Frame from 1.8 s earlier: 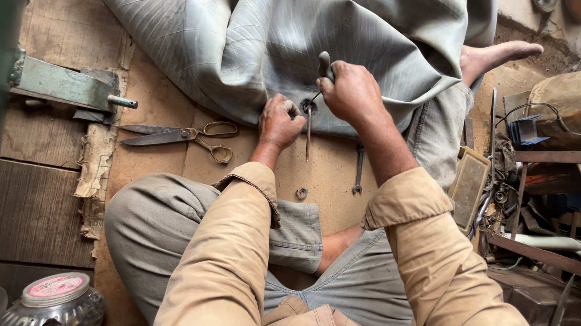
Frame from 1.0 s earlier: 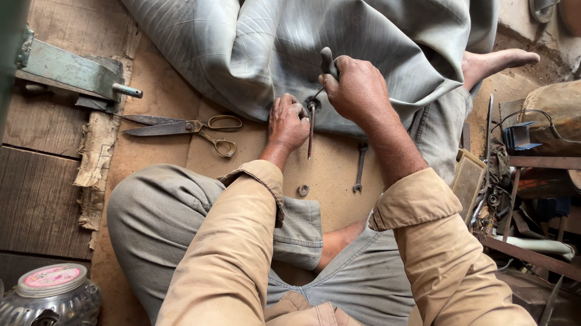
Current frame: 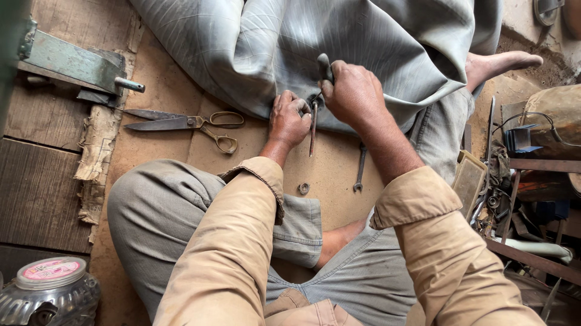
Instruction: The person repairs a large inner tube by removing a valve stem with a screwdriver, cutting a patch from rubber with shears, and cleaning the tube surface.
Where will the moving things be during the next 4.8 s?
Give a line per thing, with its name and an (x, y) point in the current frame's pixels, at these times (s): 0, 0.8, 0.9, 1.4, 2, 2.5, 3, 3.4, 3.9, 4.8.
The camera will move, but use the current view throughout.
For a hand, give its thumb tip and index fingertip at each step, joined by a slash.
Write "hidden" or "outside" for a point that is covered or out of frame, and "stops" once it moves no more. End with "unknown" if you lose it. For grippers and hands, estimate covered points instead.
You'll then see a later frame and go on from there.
large grey rubber inner tube: (320, 54) (319, 55) (319, 56) (320, 53) (323, 64) (322, 68) stops
T-handled screwdriver: (327, 77) (326, 78) (325, 79) (320, 83) (363, 168) (373, 169) stops
left hand: (306, 115)/(305, 116) (301, 112)/(300, 114) (301, 112)/(301, 114) (303, 111)/(304, 113) (308, 104)/(301, 102) (308, 106)/(301, 103) (308, 105)/(300, 103) stops
right hand: (324, 82)/(334, 82) (323, 85)/(335, 84) (322, 84)/(334, 83) (318, 89)/(327, 87) (355, 156)/(366, 150) (309, 121)/(315, 113) (309, 117)/(311, 115) (308, 130)/(310, 126) (309, 129)/(312, 127) (311, 126)/(314, 129)

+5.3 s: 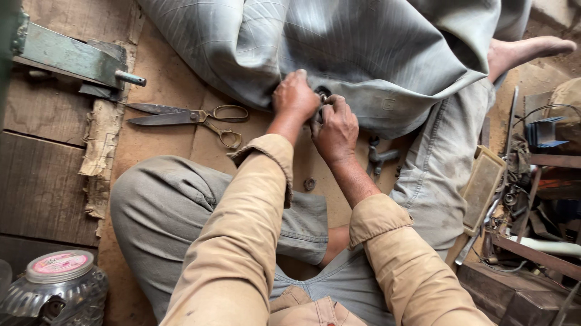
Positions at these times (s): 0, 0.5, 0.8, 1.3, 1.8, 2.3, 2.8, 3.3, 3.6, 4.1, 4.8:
left hand: (316, 93)/(305, 83) (316, 99)/(305, 84) (317, 100)/(306, 84) (316, 97)/(304, 86) (315, 95)/(305, 82) (314, 95)/(305, 83) (313, 94)/(306, 82) (332, 116)/(319, 115) (332, 119)/(320, 120) (345, 143)/(332, 136) (345, 158)/(337, 143)
right hand: (316, 118)/(324, 114) (319, 118)/(323, 118) (318, 119)/(323, 118) (327, 119)/(329, 116) (321, 115)/(325, 106) (325, 103)/(327, 99) (337, 100)/(340, 101) (336, 99)/(340, 99) (341, 102)/(346, 101) (358, 112)/(361, 111) (358, 112)/(354, 103)

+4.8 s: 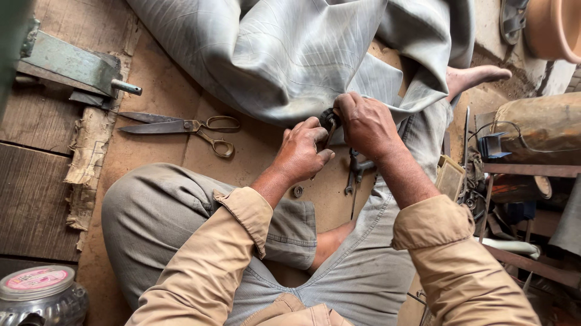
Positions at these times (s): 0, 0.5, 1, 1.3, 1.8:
left hand: (334, 156)/(325, 143) (345, 157)/(334, 138) (347, 159)/(338, 145) (345, 157)/(337, 144) (344, 159)/(331, 149)
right hand: (344, 114)/(341, 104) (330, 109)/(337, 106) (334, 117)/(339, 114) (337, 131)/(335, 122) (365, 130)/(351, 116)

